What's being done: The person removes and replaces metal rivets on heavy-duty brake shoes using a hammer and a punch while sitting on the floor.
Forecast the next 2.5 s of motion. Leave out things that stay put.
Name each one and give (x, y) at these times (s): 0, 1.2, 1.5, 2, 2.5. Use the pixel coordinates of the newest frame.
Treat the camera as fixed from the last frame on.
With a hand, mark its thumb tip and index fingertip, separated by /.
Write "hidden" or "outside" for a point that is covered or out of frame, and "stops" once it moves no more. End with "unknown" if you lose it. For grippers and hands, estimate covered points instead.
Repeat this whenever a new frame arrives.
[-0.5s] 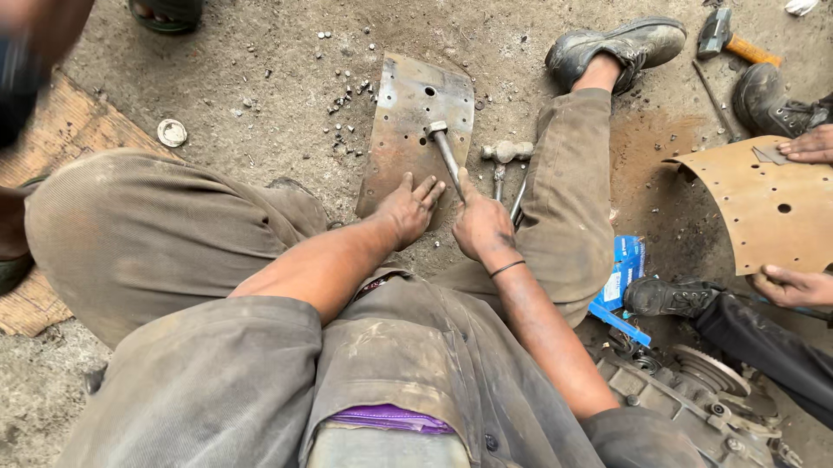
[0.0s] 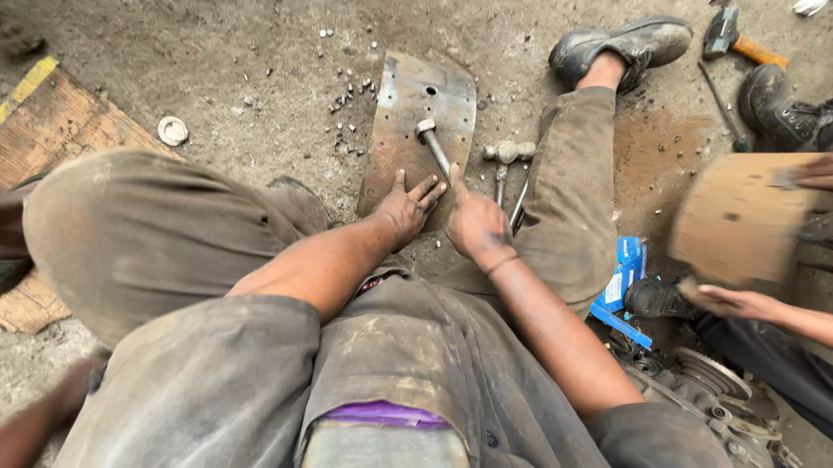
steel bolt-shaped hammer: (439, 153) (418, 131) (417, 136) (406, 141) (397, 136)
left hand: (415, 225)/(435, 202) (417, 237)/(436, 210) stops
right hand: (461, 202)/(455, 158) (439, 191)/(436, 142) (443, 190)/(434, 143) (433, 191)/(424, 150) (422, 190)/(415, 146)

